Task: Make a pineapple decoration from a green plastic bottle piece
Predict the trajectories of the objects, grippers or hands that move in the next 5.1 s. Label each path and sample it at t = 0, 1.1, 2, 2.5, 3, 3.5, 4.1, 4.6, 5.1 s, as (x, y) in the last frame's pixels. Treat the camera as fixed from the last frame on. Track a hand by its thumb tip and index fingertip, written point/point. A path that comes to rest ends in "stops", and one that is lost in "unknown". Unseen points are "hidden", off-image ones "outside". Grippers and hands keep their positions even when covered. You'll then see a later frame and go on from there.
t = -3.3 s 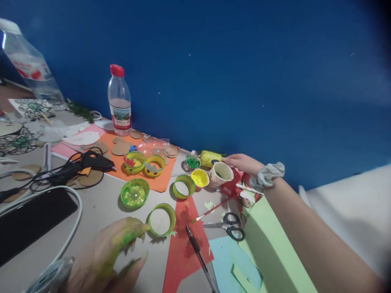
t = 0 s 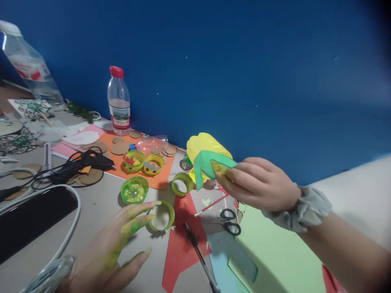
left hand: (140, 243)/(152, 214) (144, 238)/(154, 214) (137, 219)/(140, 199) unknown
right hand: (223, 181)/(218, 185) (215, 148)/(217, 151) (233, 228)/(226, 220) (245, 228)/(233, 231) (251, 225)/(233, 223) (250, 226)/(233, 221) (252, 223)/(232, 218) (250, 222)/(231, 218) (246, 224)/(230, 219)

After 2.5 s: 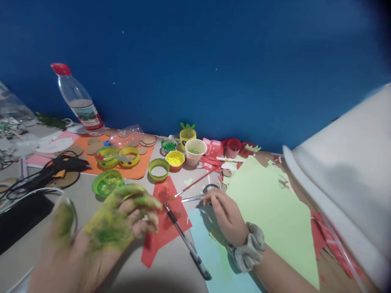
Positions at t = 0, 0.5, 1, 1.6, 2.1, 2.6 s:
right hand: (213, 197)/(205, 202) (219, 193)/(205, 195) (219, 194)/(205, 194) (221, 190)/(206, 191) (221, 191)/(207, 191) (217, 193)/(207, 192)

